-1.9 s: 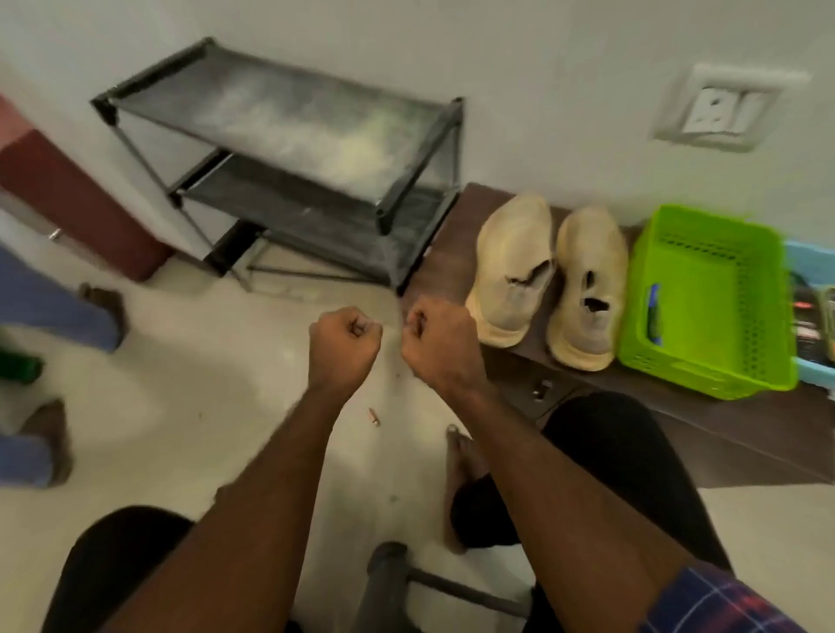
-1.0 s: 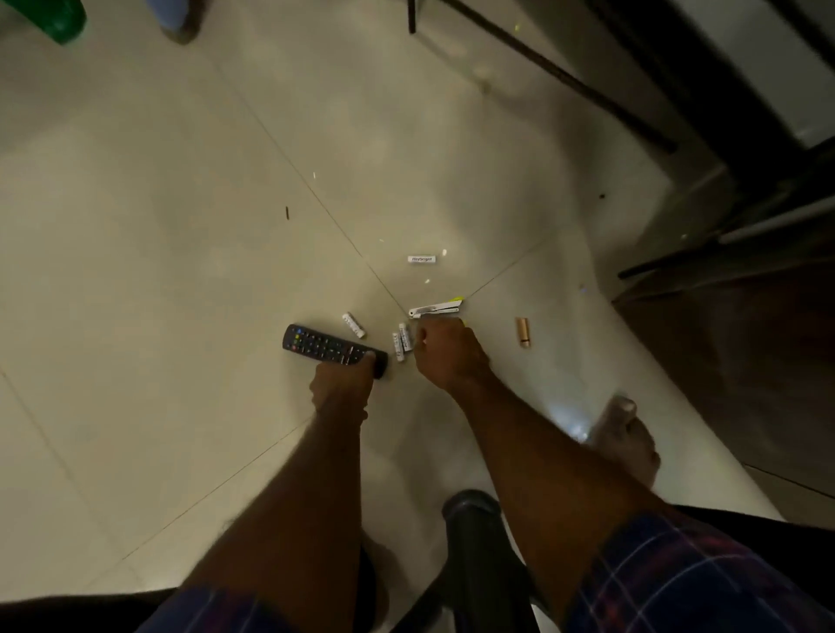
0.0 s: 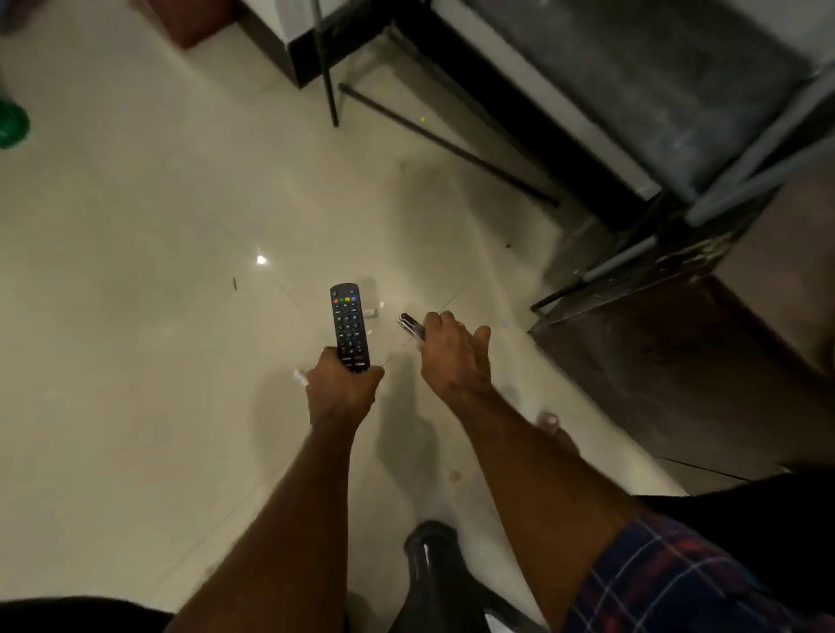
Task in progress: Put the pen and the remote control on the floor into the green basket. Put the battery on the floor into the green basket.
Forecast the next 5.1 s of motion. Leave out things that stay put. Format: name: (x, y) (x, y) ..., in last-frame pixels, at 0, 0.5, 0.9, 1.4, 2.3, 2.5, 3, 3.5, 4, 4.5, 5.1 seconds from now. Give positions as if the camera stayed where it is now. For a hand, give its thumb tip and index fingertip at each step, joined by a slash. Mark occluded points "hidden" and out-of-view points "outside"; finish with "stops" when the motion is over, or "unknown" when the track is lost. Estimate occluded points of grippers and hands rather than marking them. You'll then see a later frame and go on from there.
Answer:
black remote control: (350, 333) (782, 367) outside outside outside stops
small silver stapler: (416, 329) outside outside outside hidden hidden outside stops
white battery: (369, 312) (369, 312) (369, 312) (369, 312) (369, 312) (369, 312) (369, 312) (369, 312) (369, 312) (374, 327) (380, 344)
left hand: (379, 370)/(356, 362) (826, 478)/outside outside outside outside outside (502, 344)/(494, 373) (352, 384)/(333, 396) (316, 370)/(295, 382) (345, 391)/(340, 391) (358, 397)/(347, 397)
right hand: (426, 335)/(429, 327) outside outside outside outside outside (640, 394)/(638, 386) (466, 370)/(467, 372) (429, 349)/(429, 343) (376, 320)/(359, 318) (383, 352)/(383, 337)

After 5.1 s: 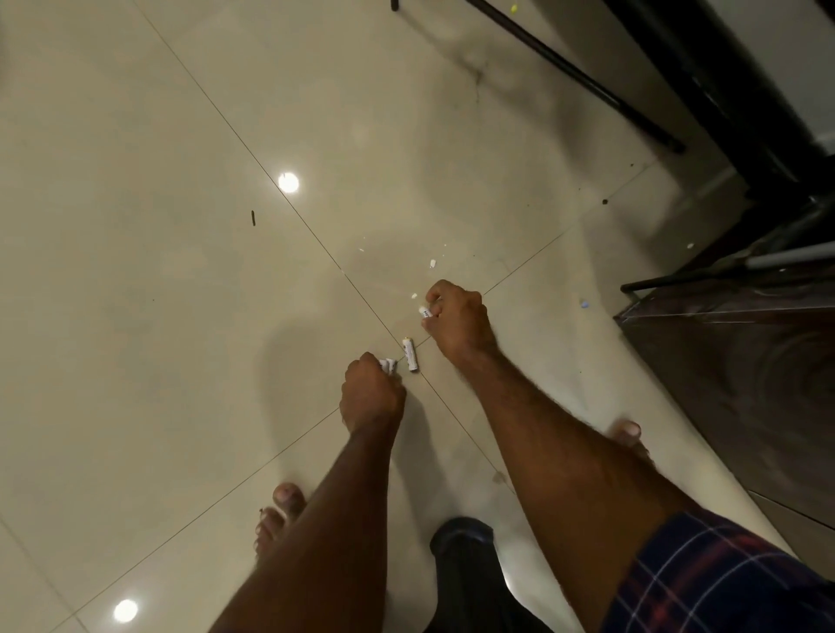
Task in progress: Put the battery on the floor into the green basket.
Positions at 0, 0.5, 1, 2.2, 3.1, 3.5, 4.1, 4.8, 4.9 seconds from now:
orange battery: hidden hidden (448, 377) hidden outside hidden hidden hidden outside
white battery: hidden (380, 367) (421, 363) hidden hidden hidden hidden hidden hidden
white battery: (389, 365) (387, 366) (430, 364) hidden hidden hidden hidden hidden hidden
white battery: (410, 354) (394, 365) (439, 367) hidden hidden hidden hidden hidden hidden
white battery: (425, 313) (433, 347) (457, 350) hidden hidden hidden hidden hidden hidden
left hand: (393, 374)/(379, 371) (390, 369)/(379, 369) (435, 371)/(429, 372) unknown
right hand: (427, 323)/(429, 305) (439, 353)/(440, 338) (449, 362)/(459, 355) unknown

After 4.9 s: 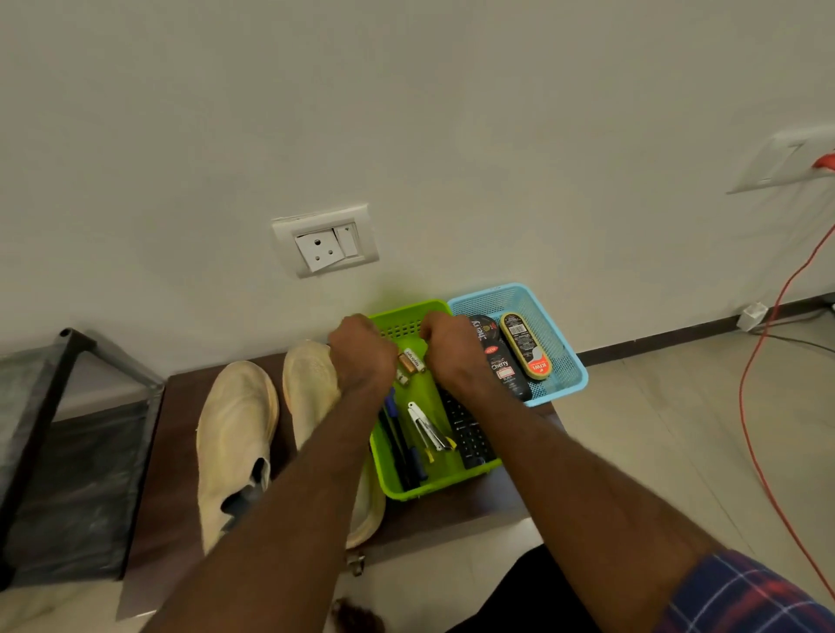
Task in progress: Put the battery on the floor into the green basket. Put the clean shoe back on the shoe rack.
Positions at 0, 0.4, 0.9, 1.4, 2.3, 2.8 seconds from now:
beige slip-on shoe: (236, 454) (236, 454) (245, 459) (241, 452) outside outside
beige slip-on shoe: (324, 424) (324, 424) (325, 435) (307, 445) outside outside
left hand: (377, 345)/(375, 336) (300, 414)/(297, 422) (241, 560)/(211, 537) (204, 544)/(215, 519) outside outside
right hand: (442, 344)/(427, 336) (487, 386)/(482, 365) (298, 562)/(313, 500) (299, 528)/(298, 502) outside outside

